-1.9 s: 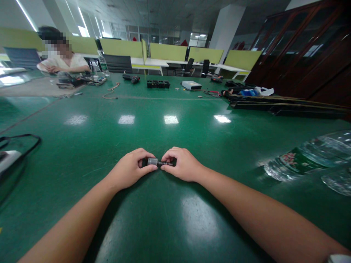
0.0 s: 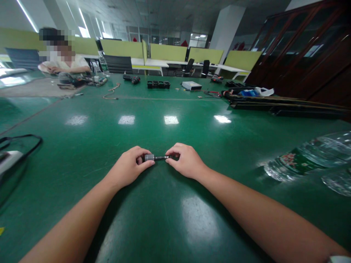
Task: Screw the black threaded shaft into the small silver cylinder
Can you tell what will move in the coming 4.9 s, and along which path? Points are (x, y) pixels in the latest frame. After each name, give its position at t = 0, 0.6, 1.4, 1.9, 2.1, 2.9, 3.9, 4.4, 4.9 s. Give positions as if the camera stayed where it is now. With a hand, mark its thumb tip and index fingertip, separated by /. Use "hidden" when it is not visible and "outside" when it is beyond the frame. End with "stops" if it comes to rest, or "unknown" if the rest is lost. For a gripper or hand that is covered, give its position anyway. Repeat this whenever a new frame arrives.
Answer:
black spiral threaded shaft: (172, 156) (163, 160) (164, 162) (165, 164) (165, 164) (164, 164) (174, 155) (170, 156) (168, 159)
left hand: (154, 161)/(153, 157) (155, 165)/(154, 159) (157, 165)/(154, 159) (156, 170)/(154, 162) (156, 170)/(153, 162) (156, 169)/(152, 163) (154, 162)/(150, 157) stops
right hand: (168, 159)/(166, 157) (165, 163)/(161, 158) (164, 165)/(160, 163) (163, 168)/(158, 165) (162, 169)/(157, 165) (164, 169)/(162, 165) (168, 158)/(169, 157) (167, 160)/(163, 155) (167, 162)/(161, 155)

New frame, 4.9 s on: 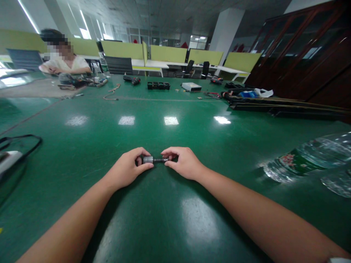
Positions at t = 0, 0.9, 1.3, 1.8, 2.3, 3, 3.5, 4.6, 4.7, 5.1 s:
black spiral threaded shaft: (167, 159) (163, 159) (162, 161) (163, 163) (165, 164) (165, 164) (165, 164) (173, 155) (172, 155) (162, 160)
right hand: (167, 163)/(161, 155) (169, 160)/(161, 152) (166, 163)/(159, 155) (163, 167)/(159, 162) (161, 169)/(156, 163) (162, 168)/(160, 164) (163, 167)/(163, 164) (169, 158)/(168, 156) (167, 159)/(166, 157) (166, 162)/(161, 156)

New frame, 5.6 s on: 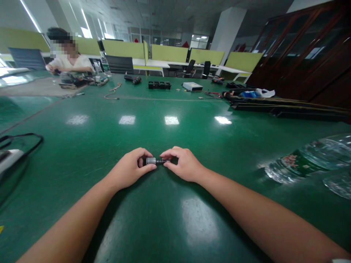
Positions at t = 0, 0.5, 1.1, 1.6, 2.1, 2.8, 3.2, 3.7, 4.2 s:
right hand: (166, 164)/(160, 159) (165, 166)/(160, 162) (162, 169)/(159, 165) stops

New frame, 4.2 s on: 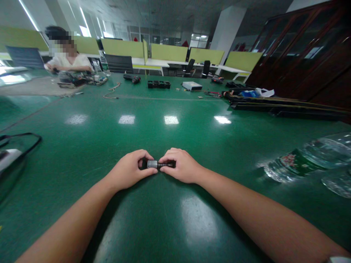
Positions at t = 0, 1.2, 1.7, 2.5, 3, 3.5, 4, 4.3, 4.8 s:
small silver cylinder with black stem: (152, 164) (152, 163) (152, 164) (148, 158) (149, 160) (150, 162) stops
black spiral threaded shaft: (165, 164) (165, 165) (165, 165) (174, 155) (165, 159) (163, 162) stops
left hand: (157, 170)/(152, 164) (157, 169)/(152, 163) (157, 169)/(152, 163) (153, 164)/(148, 159) (154, 166)/(150, 160) (156, 167)/(152, 162) stops
right hand: (161, 169)/(159, 166) (161, 170)/(160, 166) (162, 170)/(162, 166) (171, 158)/(170, 156) (165, 163)/(162, 158) (164, 166)/(159, 162) stops

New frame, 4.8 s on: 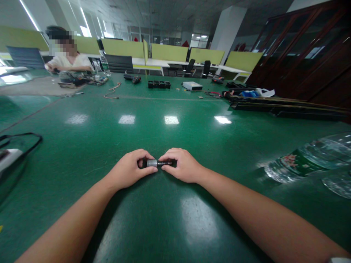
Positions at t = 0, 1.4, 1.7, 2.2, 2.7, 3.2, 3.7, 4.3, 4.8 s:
black spiral threaded shaft: (165, 163) (166, 164) (165, 163) (166, 163) (166, 163) (174, 157) (173, 157) (163, 162) (163, 161)
left hand: (157, 169)/(153, 163) (157, 167)/(154, 162) (157, 167)/(154, 162) (157, 166)/(153, 162) (156, 166)/(154, 162) (154, 162)/(151, 158) (153, 162)/(151, 158) (154, 165)/(152, 160) (155, 166)/(152, 160)
right hand: (163, 167)/(159, 164) (163, 168)/(161, 164) (164, 167)/(162, 164) (166, 167)/(164, 165) (165, 167)/(164, 164) (170, 161)/(169, 159) (169, 161)/(167, 159) (165, 166)/(158, 158) (164, 166)/(159, 160)

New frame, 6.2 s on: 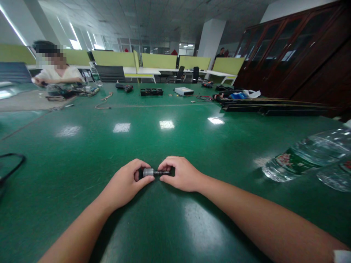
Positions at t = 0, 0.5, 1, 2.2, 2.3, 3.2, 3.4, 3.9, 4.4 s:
black spiral threaded shaft: (162, 172) (162, 171) (172, 166) (163, 174) (163, 175) (164, 174) (163, 174) (172, 165) (161, 174)
right hand: (162, 179)/(159, 173) (168, 172)/(165, 171) (170, 169)/(165, 167) (160, 181)/(156, 175) (161, 181)/(157, 175) (163, 179)/(161, 176) (164, 178)/(162, 175) (170, 168)/(167, 166) (164, 175)/(157, 168)

